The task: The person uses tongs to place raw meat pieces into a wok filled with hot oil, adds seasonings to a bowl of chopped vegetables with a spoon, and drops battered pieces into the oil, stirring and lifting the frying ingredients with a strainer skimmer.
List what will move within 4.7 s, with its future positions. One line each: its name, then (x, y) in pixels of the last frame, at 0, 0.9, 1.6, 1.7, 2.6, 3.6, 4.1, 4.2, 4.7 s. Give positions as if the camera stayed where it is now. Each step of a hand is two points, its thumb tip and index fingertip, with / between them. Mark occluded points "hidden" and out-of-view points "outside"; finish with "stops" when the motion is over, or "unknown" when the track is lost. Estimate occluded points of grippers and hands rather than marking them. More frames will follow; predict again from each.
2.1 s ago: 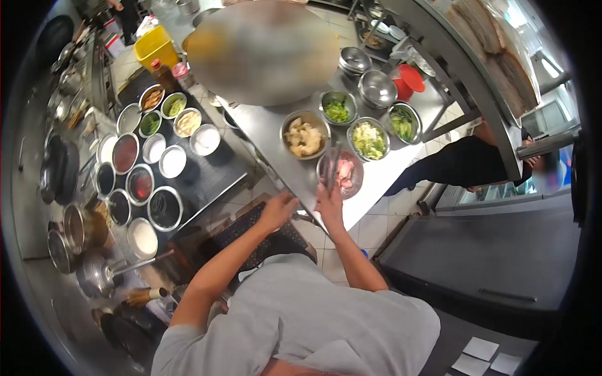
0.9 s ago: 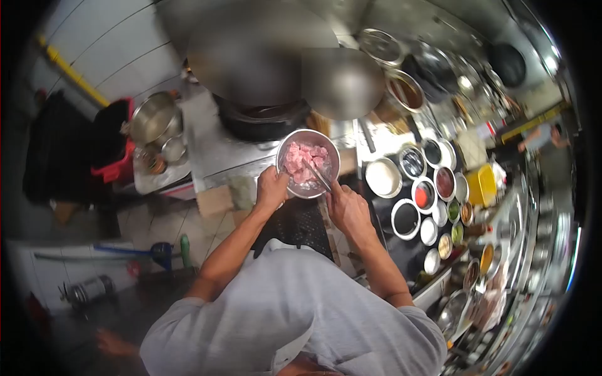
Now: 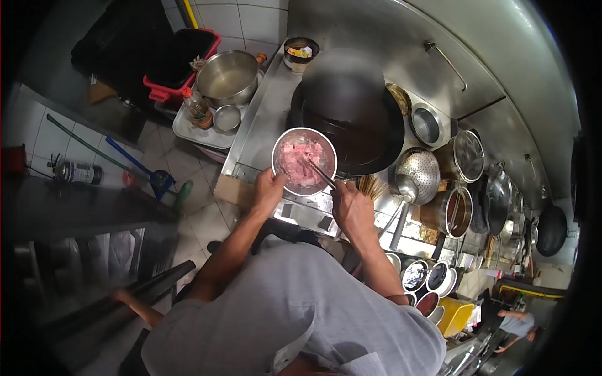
steel meat bowl: (304, 162) (283, 158) (294, 147) (293, 149) (290, 152) (290, 153) (288, 148) (292, 147) (298, 148)
metal tongs: (321, 174) (345, 109) (318, 165) (323, 161) (342, 143) (351, 129) (304, 161) (297, 166) (321, 154)
left hand: (280, 176)/(281, 179) (266, 177)/(269, 179) (274, 164)/(275, 169) (273, 165)/(274, 170) (272, 169)/(272, 174) (270, 169)/(270, 175) (269, 166)/(268, 172) (272, 165)/(271, 171) (278, 163)/(276, 169)
right hand: (341, 196)/(339, 183) (351, 120)/(358, 121) (334, 181)/(339, 177) (341, 178)/(344, 174) (357, 157)/(363, 153) (361, 138)/(366, 139) (320, 174)/(327, 169) (313, 178)/(319, 173) (333, 173)/(336, 167)

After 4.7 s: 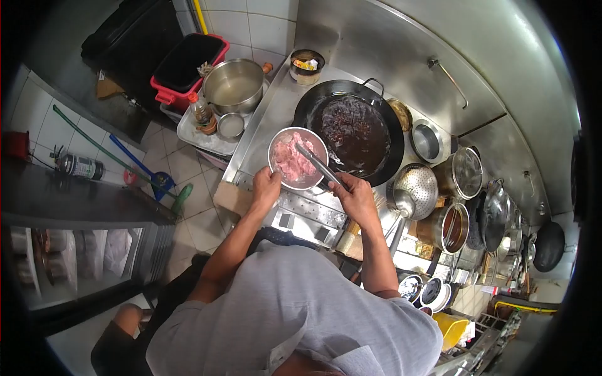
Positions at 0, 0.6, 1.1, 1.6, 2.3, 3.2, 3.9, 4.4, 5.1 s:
metal tongs: (320, 165) (315, 176) (367, 157) (343, 164) (347, 150) (323, 161) (381, 146) (338, 169) (356, 149)
right hand: (330, 184)/(334, 179) (325, 193)/(331, 188) (372, 172)/(376, 172) (356, 179)/(363, 178) (357, 168)/(361, 170) (335, 177)/(340, 175) (389, 154)/(391, 155) (347, 180)/(354, 176) (366, 166)/(368, 166)

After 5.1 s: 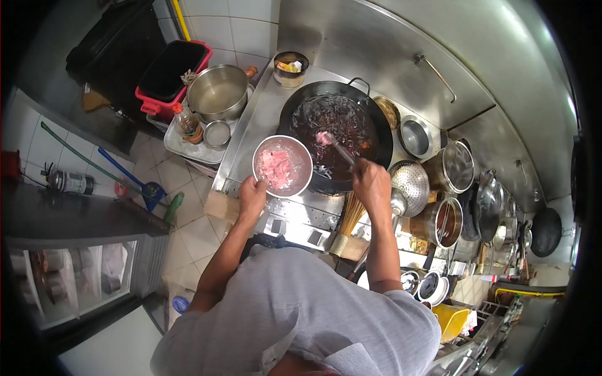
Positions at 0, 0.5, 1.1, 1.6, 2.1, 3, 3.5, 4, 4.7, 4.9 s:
metal tongs: (343, 153) (350, 150) (313, 178) (304, 176) (325, 136) (298, 179) (306, 183) (338, 157) (351, 116) (325, 166)
right hand: (354, 170)/(356, 169) (354, 166)/(360, 163) (328, 191)/(332, 188) (320, 191)/(324, 187) (333, 147)/(339, 147) (312, 193)/(317, 190) (320, 195)/(324, 194) (352, 173)/(356, 173) (356, 130)/(363, 131) (334, 176)/(341, 172)

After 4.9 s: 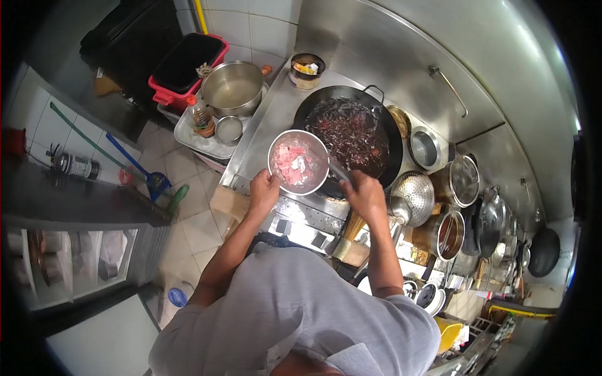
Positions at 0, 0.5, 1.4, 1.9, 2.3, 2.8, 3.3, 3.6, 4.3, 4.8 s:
steel meat bowl: (298, 163) (312, 171) (299, 172) (308, 173) (293, 176) (291, 174) (315, 174) (313, 172) (310, 169) (320, 169)
metal tongs: (337, 170) (332, 173) (364, 166) (323, 183) (339, 156) (333, 152) (320, 178) (365, 164) (374, 157) (326, 195)
left hand: (276, 175)/(272, 182) (286, 179)/(281, 185) (276, 184)/(271, 190) (283, 184)/(278, 191) (272, 189)/(267, 194) (269, 188)/(265, 193) (291, 184)/(285, 190) (288, 182)/(283, 189) (287, 180)/(281, 187) (296, 180)/(289, 187)
right hand: (346, 180)/(352, 177) (347, 189)/(350, 189) (368, 183)/(376, 182) (333, 198)/(339, 196) (348, 169)/(354, 170) (341, 170)/(348, 170) (331, 196)/(335, 195) (372, 181)/(375, 181) (378, 171)/(385, 171) (340, 219)/(343, 213)

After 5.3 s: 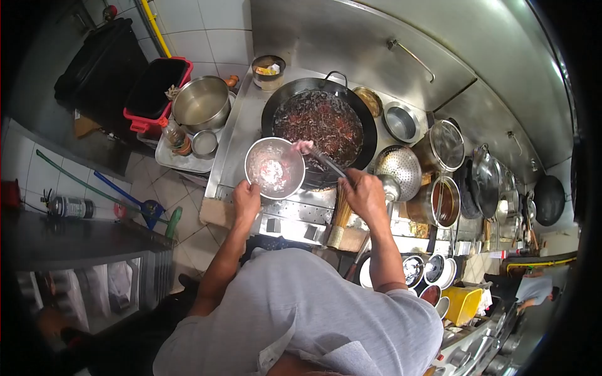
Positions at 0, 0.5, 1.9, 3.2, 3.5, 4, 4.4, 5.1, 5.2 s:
steel meat bowl: (275, 168) (272, 171) (329, 268) outside outside outside hidden hidden hidden
metal tongs: (329, 164) (329, 126) (357, 288) hidden hidden hidden outside (247, 187) (227, 170)
raw meat piece: (303, 147) (318, 120) hidden hidden hidden hidden hidden hidden hidden
left hand: (255, 184)/(251, 192) (252, 188)/(249, 197) (309, 255)/(296, 253) (282, 248)/(277, 243) (291, 254)/(287, 248) (263, 242)/(258, 236) (243, 253)/(240, 249) (202, 252)/(198, 251) (197, 256)/(191, 249)
right hand: (343, 179)/(347, 175) (337, 131)/(342, 131) (339, 293)/(337, 293) outside outside outside outside/(379, 375) (247, 208)/(250, 201) (226, 187)/(227, 184)

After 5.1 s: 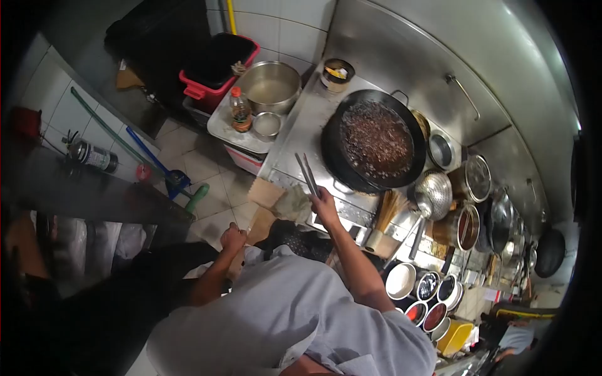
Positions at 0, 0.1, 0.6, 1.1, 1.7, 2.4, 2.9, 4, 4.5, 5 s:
metal tongs: (308, 176) (289, 155) (268, 130) stops
crumpled white tissue: hidden hidden (255, 208) (340, 224) (357, 281) (357, 279) (367, 282) (362, 267) (361, 262) (360, 259)
left hand: (242, 231)/(236, 229) (236, 234)/(229, 226) (254, 206)/(249, 200) (331, 213)/(326, 213) (284, 242)/(276, 245) (288, 243)/(280, 245) (302, 255)/(305, 256) (310, 247)/(310, 246) (397, 263)/(403, 253) unknown
right hand: (310, 195)/(312, 189) (291, 171)/(291, 168) (278, 176)/(276, 176) (343, 224)/(338, 220) (351, 276)/(357, 281) (353, 275)/(360, 280) (360, 280)/(359, 280) (357, 270)/(356, 267) (356, 264)/(355, 261) (354, 260)/(354, 258)

